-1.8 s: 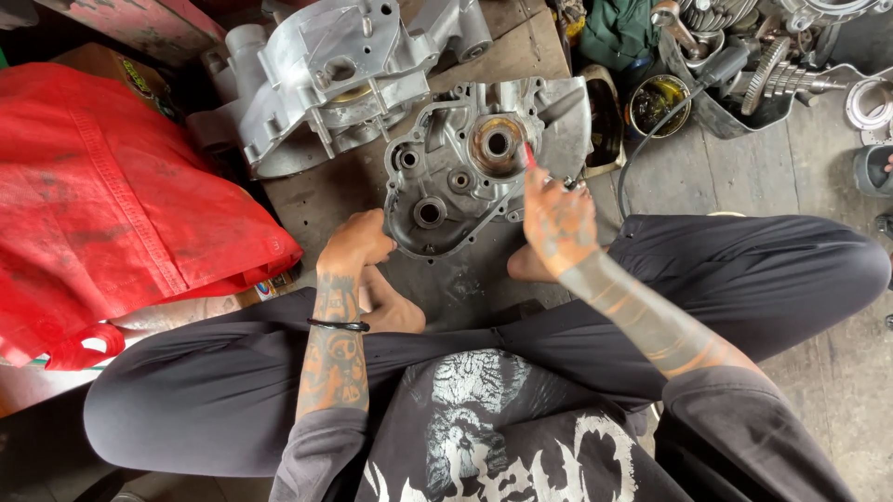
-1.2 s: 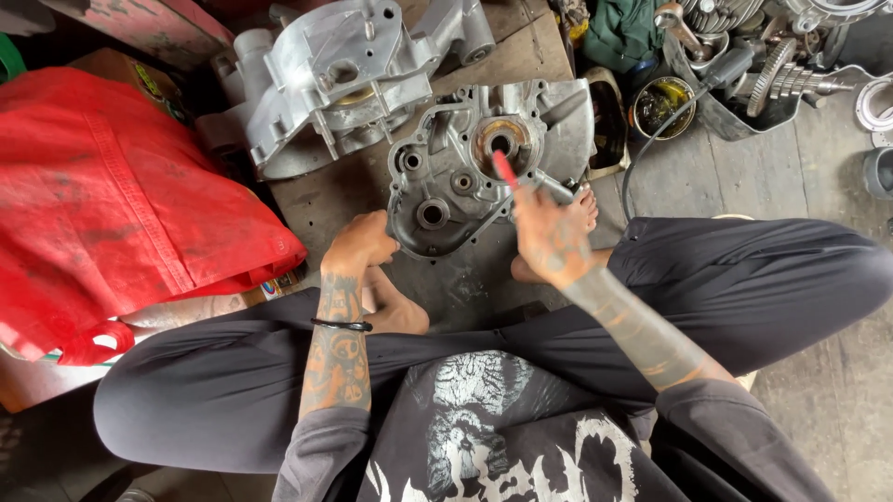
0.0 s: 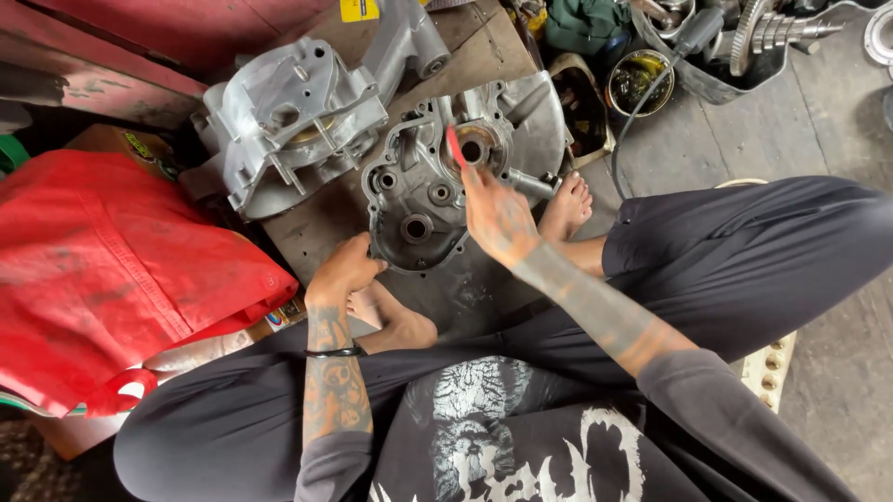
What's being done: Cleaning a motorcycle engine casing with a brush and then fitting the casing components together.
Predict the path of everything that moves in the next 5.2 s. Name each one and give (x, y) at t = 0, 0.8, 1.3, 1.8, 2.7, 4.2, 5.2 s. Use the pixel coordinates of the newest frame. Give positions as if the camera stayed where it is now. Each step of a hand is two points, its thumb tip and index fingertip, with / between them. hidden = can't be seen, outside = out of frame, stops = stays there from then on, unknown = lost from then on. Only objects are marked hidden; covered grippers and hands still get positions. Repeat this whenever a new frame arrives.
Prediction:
red toothbrush: (458, 151) (464, 95) (446, 123) (449, 159) (372, 221) (508, 243) (556, 197)
flat grey engine casing half with brown-stained bore: (460, 170) (461, 172) (463, 175) (465, 176) (468, 176) (467, 180) (471, 185)
left hand: (388, 269)/(368, 242) (392, 268)/(370, 240) (391, 269)/(372, 242) (391, 267)/(375, 242) (387, 264)/(380, 249) (382, 251)/(375, 241) (382, 253)/(370, 242)
right hand: (475, 187)/(464, 174) (485, 146)/(480, 130) (472, 162)/(458, 143) (471, 198)/(460, 176) (404, 225)/(384, 209) (545, 245)/(519, 238) (594, 191)/(589, 190)

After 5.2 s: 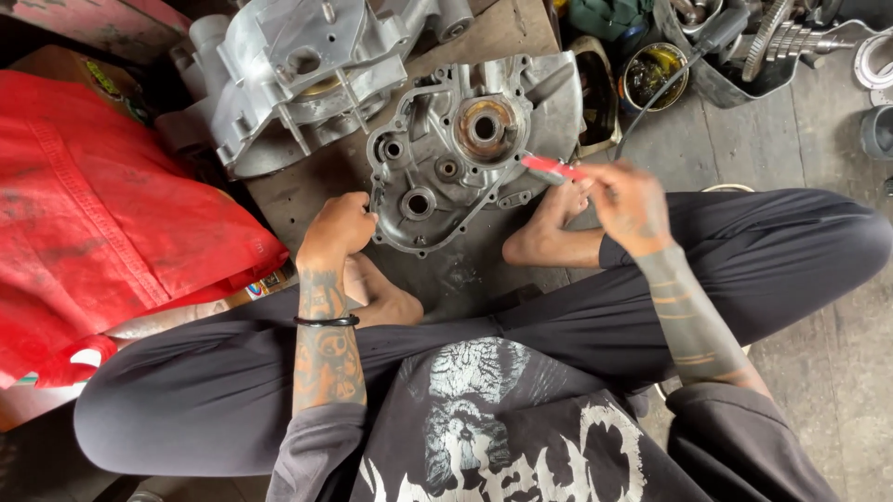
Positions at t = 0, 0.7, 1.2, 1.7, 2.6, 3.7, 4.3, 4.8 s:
red toothbrush: (558, 169) (600, 159) (537, 183) (524, 212) (506, 203) (511, 213) (527, 197) (558, 184)
right hand: (598, 166)/(593, 164) (617, 169)/(618, 165) (567, 179)/(564, 176) (572, 224)/(554, 226) (497, 224)/(485, 229) (534, 226)/(537, 224) (555, 193)/(566, 204) (593, 202)/(591, 206)

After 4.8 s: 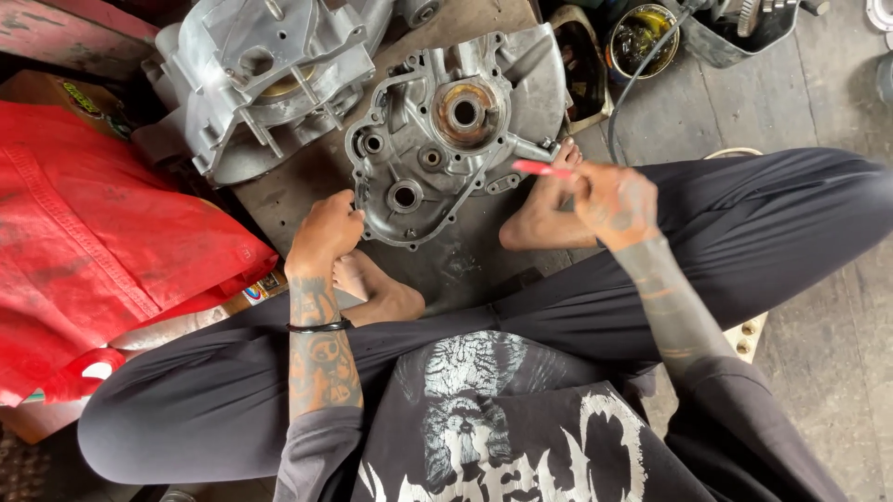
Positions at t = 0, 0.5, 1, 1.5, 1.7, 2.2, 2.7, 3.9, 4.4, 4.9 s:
red toothbrush: (548, 170) (541, 180) (602, 101) (605, 80) (572, 89) (541, 104) (565, 100) (543, 94) (550, 85) (550, 76)
right hand: (586, 186)/(584, 190) (575, 181)/(579, 184) (621, 121)/(626, 128) (615, 98)/(624, 103) (590, 104)/(601, 108) (569, 115)/(573, 122) (576, 124)/(580, 124) (576, 100)/(579, 98) (584, 94)/(582, 87) (572, 99)/(569, 91)

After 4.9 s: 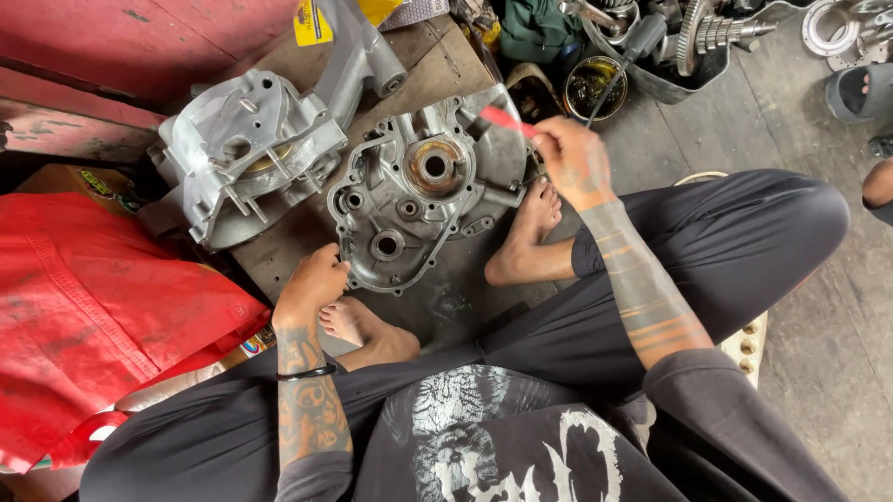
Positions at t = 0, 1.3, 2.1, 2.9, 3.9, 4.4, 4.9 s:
red toothbrush: (515, 125) (526, 115) (503, 133) (508, 105) (491, 108) (472, 132) (501, 167)
right hand: (537, 143)/(534, 137) (541, 139)/(539, 134) (530, 145)/(527, 138) (525, 137)/(523, 135) (517, 130)/(515, 127) (495, 149)/(495, 148) (528, 181)/(523, 178)

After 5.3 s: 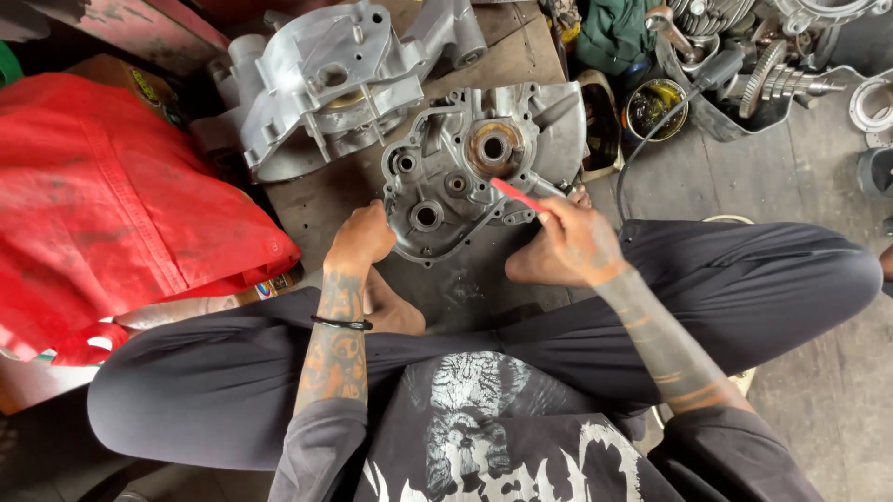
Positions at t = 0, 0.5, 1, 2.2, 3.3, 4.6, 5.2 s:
red toothbrush: (522, 197) (503, 86) (450, 126) (427, 191) (541, 199) (545, 187) (598, 156)
left hand: (382, 228)/(370, 206) (384, 224)/(374, 205) (391, 223)/(380, 207) (366, 220)/(357, 193) (389, 223)/(387, 214) (390, 223)/(377, 200) (442, 237)/(427, 214)
right hand: (546, 211)/(541, 204) (521, 121)/(517, 111) (473, 155)/(469, 150) (450, 214)/(449, 215) (567, 205)/(559, 194) (562, 216)/(556, 200) (616, 185)/(617, 172)

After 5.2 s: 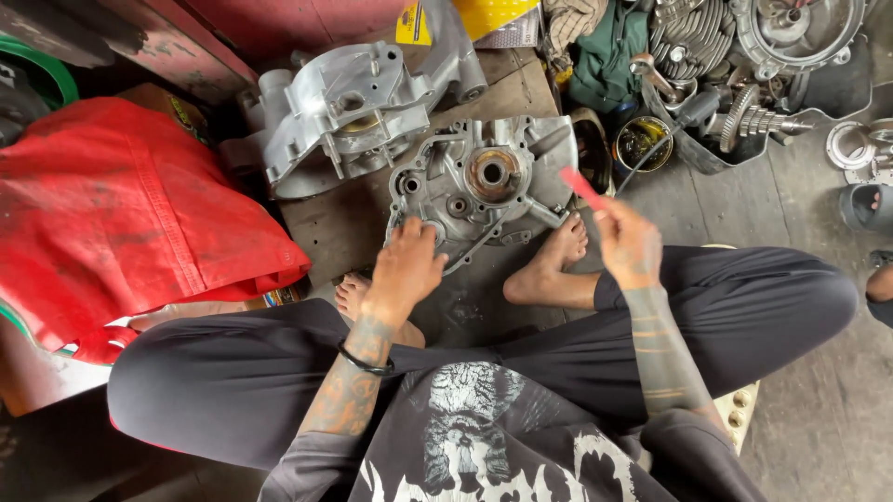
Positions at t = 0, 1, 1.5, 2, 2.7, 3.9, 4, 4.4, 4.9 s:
red toothbrush: (586, 191) (603, 173) (638, 164) (586, 181) (476, 178) (567, 69) (547, 30) (418, 23) (408, 16)
flat grey engine casing half with brown-stained bore: (480, 191) (484, 190) (490, 190) (469, 201) (405, 195) (377, 190) (379, 197) (396, 224) (381, 226)
left hand: (442, 259)/(429, 237) (462, 241)/(467, 244) (443, 255)/(456, 237) (396, 276)/(396, 249) (371, 280)/(333, 221) (341, 229)/(329, 208) (340, 240)/(331, 215) (356, 260)/(346, 231) (355, 250)/(343, 236)
right hand: (603, 217)/(604, 206) (578, 171)/(580, 184) (614, 167)/(627, 180) (551, 210)/(572, 204) (446, 198)/(445, 205) (516, 68)/(528, 90) (491, 47)/(506, 62) (402, 87)/(411, 49) (399, 97)/(415, 52)

